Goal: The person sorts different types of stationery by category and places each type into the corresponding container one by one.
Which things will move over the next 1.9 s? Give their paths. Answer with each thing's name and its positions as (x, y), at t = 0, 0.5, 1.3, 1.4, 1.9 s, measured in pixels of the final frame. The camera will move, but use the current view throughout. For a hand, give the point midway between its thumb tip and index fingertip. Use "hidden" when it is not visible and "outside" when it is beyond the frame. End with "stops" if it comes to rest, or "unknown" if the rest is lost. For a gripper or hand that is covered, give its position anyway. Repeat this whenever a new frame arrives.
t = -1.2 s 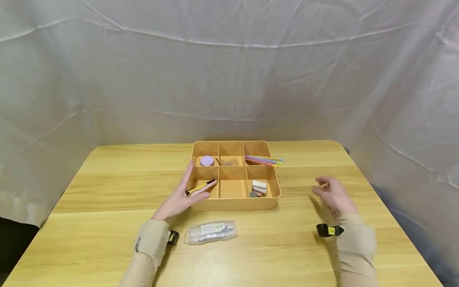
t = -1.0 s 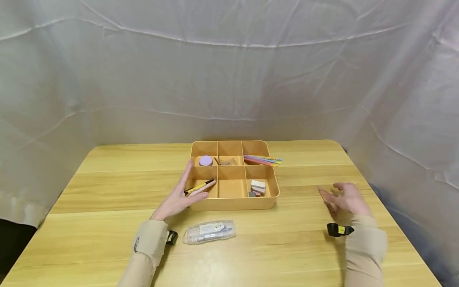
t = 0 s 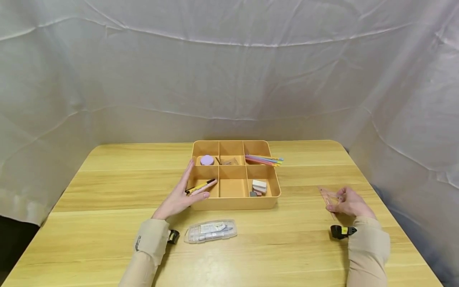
translucent brown triangle ruler: (331, 199) (329, 190) (327, 157) (323, 156) hidden
right hand: (334, 201) (333, 192) (330, 164) (328, 162) unknown

